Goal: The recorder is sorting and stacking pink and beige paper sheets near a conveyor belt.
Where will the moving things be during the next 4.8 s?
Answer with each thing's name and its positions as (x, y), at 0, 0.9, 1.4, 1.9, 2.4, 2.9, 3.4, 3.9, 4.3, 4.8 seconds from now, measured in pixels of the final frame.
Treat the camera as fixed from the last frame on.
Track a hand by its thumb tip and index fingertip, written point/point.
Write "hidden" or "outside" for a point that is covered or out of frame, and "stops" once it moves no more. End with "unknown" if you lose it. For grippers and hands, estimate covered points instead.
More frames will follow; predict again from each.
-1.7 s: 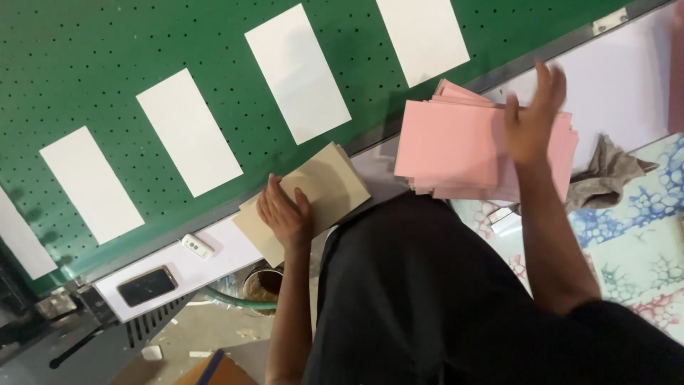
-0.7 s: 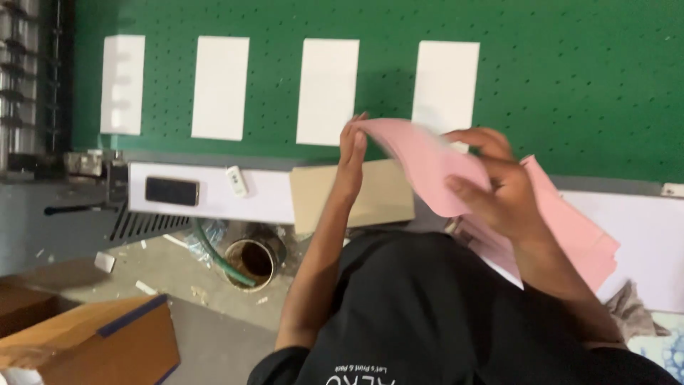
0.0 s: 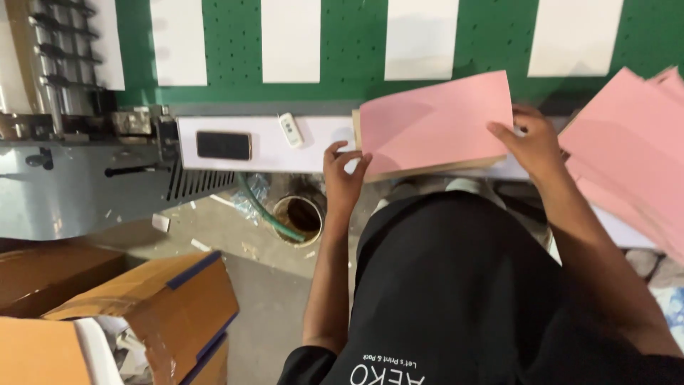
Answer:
pink sheet with white back: (436, 124) (421, 133) (417, 127) (422, 115) (433, 121) (647, 167) (656, 163) stops
pink sheet with white back: (422, 37) (422, 37) (422, 37) (422, 37) (422, 37) (422, 37) (422, 37) (422, 37) (422, 37) outside
beige cardboard sheet: (427, 169) (427, 169) (427, 169) (427, 169) (421, 126) hidden hidden hidden hidden hidden
left hand: (369, 156)/(362, 155) (363, 160)/(355, 152) (364, 154)/(354, 148) (396, 138)/(371, 115) (413, 141)/(388, 107) (493, 125)/(496, 96) (584, 151)/(597, 81) (474, 105)/(458, 73) (422, 118)/(405, 93) (431, 123)/(414, 103)
right hand: (491, 125)/(497, 124) (475, 136)/(486, 122) (473, 130)/(481, 123) (424, 128)/(444, 90) (491, 117)/(538, 84) outside (654, 57)/outside (606, 58)/(636, 6) outside/(676, 21) outside

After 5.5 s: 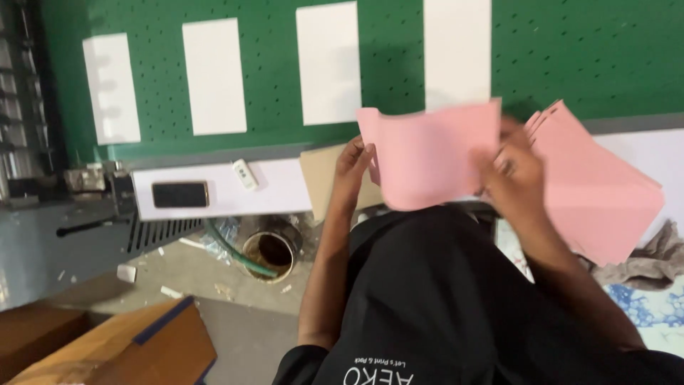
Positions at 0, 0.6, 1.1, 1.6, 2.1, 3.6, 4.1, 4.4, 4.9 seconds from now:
pink sheet with white back: (431, 153) (387, 136) (381, 143) (381, 138) (379, 138) (392, 131) (626, 168) (658, 154) (658, 154)
beige cardboard sheet: (329, 176) (329, 176) (329, 176) (329, 176) (329, 176) (373, 141) hidden hidden hidden
left hand: (367, 147)/(372, 140) (322, 160)/(313, 161) (321, 161)/(311, 167) (326, 158)/(317, 159) (330, 155)/(321, 153) (351, 153)/(314, 132) (385, 133)/(371, 104) (385, 128)/(372, 105) (379, 134)/(365, 116)
right hand: (471, 156)/(471, 151) (430, 127)/(437, 131) (428, 131)/(438, 132) (433, 127)/(439, 129) (435, 129)/(442, 130) (438, 132)/(471, 101) (672, 199)/outside (599, 125)/(654, 108) (489, 80)/(513, 72)

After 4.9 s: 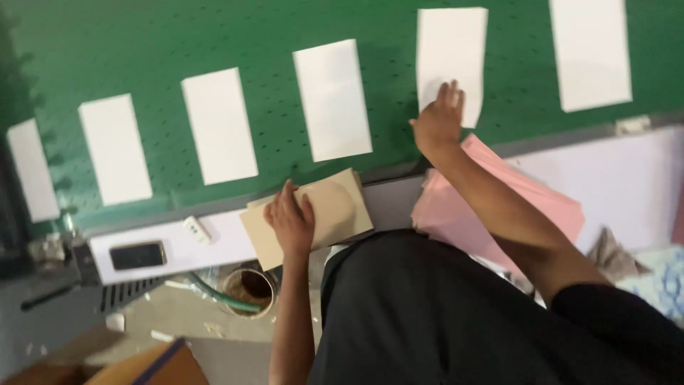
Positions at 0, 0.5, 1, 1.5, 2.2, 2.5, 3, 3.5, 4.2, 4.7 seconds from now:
pink sheet with white back: (332, 101) (345, 93) (295, 174) (354, 125) (380, 141) (370, 169) (315, 205) (264, 228) (282, 207) (297, 201)
left hand: (300, 194)/(282, 179) (305, 191)/(290, 177) (319, 163)/(303, 151) (339, 133)/(348, 122) (399, 170)/(399, 151) (356, 151)/(346, 133) (286, 194)/(289, 195) (254, 225)/(253, 227) (271, 222)/(261, 220) (273, 220)/(264, 216)
right hand: (403, 123)/(425, 113) (371, 139)/(375, 112) (374, 162)/(374, 159) (396, 176)/(394, 144) (420, 140)/(431, 140) (437, 163)/(448, 160) (412, 172)/(412, 168) (353, 179)/(360, 168) (359, 178)/(366, 167) (360, 179)/(368, 168)

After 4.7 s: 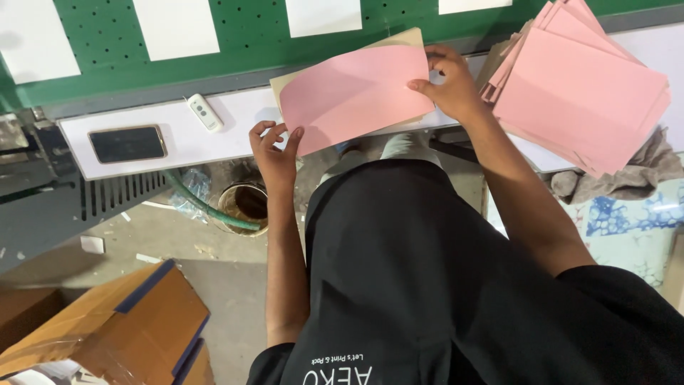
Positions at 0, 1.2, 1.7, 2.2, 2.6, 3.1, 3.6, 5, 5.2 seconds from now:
pink sheet with white back: (356, 98) (398, 82) (581, 106) (612, 105) stops
pink sheet with white back: (324, 16) (324, 16) (324, 16) outside (428, 30) (435, 78) (375, 91) (362, 90) (360, 88)
beige cardboard sheet: (401, 40) (403, 55) hidden hidden hidden hidden hidden hidden hidden
left hand: (303, 130)/(292, 126) (338, 112)/(293, 86) (356, 91)/(330, 61) (359, 93)/(333, 65) (356, 65)/(346, 41) (331, 106)/(346, 95) (298, 101)/(290, 103) (291, 97)/(285, 94) (292, 94)/(285, 91)
right hand: (410, 85)/(418, 73) (432, 79)/(474, 47) (636, 111)/outside (443, 25)/outside (447, 55)/(453, 49) (513, 88)/(504, 69) (438, 85)/(440, 82) (420, 88)/(433, 84) (421, 87)/(435, 79)

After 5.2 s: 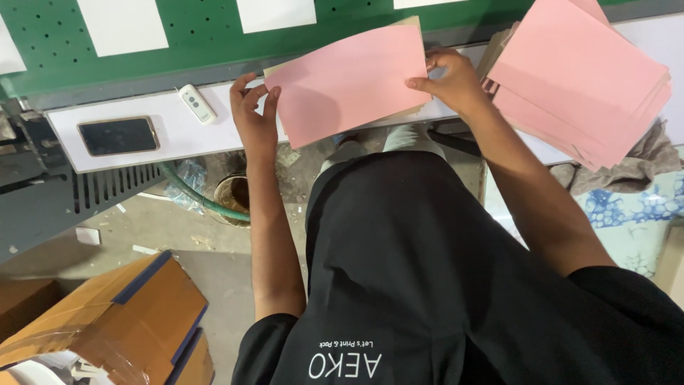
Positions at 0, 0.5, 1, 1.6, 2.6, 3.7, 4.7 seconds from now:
pink sheet with white back: (348, 83) (349, 82) (345, 90) (348, 97) (499, 78) (576, 94) (576, 94)
pink sheet with white back: (276, 14) (276, 14) (276, 14) (276, 14) (276, 14) outside (389, 117)
beige cardboard sheet: (324, 130) (324, 130) (324, 130) (324, 130) (458, 85) hidden hidden
left hand: (278, 90)/(272, 87) (278, 91)/(257, 79) (279, 86)/(230, 77) (352, 109)/(332, 75) (430, 50)/(410, 9) (397, 68)/(380, 38) (314, 127)/(311, 129)
right hand: (410, 82)/(424, 73) (404, 91)/(420, 73) (332, 100)/(342, 54) (372, 78)/(418, 37) (608, 76)/(666, 49) outside (455, 76)/(452, 76)

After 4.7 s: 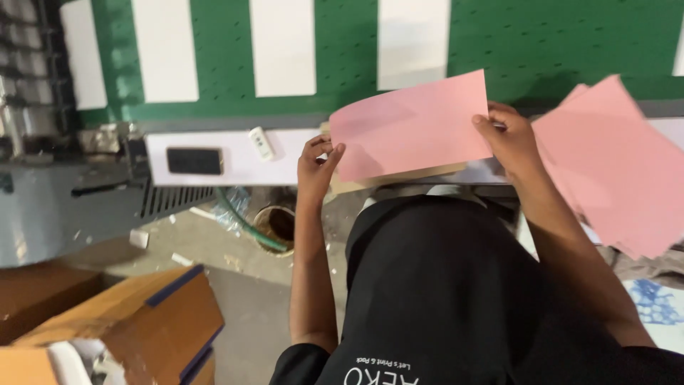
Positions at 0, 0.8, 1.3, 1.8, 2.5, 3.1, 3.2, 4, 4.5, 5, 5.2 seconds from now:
pink sheet with white back: (410, 126) (385, 126) (393, 127) (394, 127) (390, 131) (374, 122) (377, 123) (664, 179) (649, 194) stops
pink sheet with white back: (283, 48) (283, 48) (283, 48) (283, 48) (283, 48) (283, 48) (283, 48) (283, 48) (283, 48) (492, 43) (462, 161)
beige cardboard sheet: (395, 176) (395, 176) (395, 176) (395, 176) (395, 176) (375, 128) (373, 130) hidden hidden hidden hidden
left hand: (343, 146)/(340, 149) (337, 149)/(325, 145) (334, 150)/(324, 146) (332, 150)/(324, 147) (336, 152)/(316, 130) (335, 138)/(303, 119) (332, 143)/(301, 123) (570, 156)/(594, 92) (454, 112)/(435, 85) (406, 140)/(402, 127) (402, 113)/(411, 107)
right hand: (478, 117)/(476, 117) (453, 119)/(457, 120) (449, 125)/(457, 124) (440, 126)/(460, 110) (399, 128)/(428, 92) (412, 116)/(443, 85) (417, 119)/(449, 89) (660, 196)/outside (469, 111)/(494, 68) (492, 92)/(500, 87) (488, 162)/(489, 154)

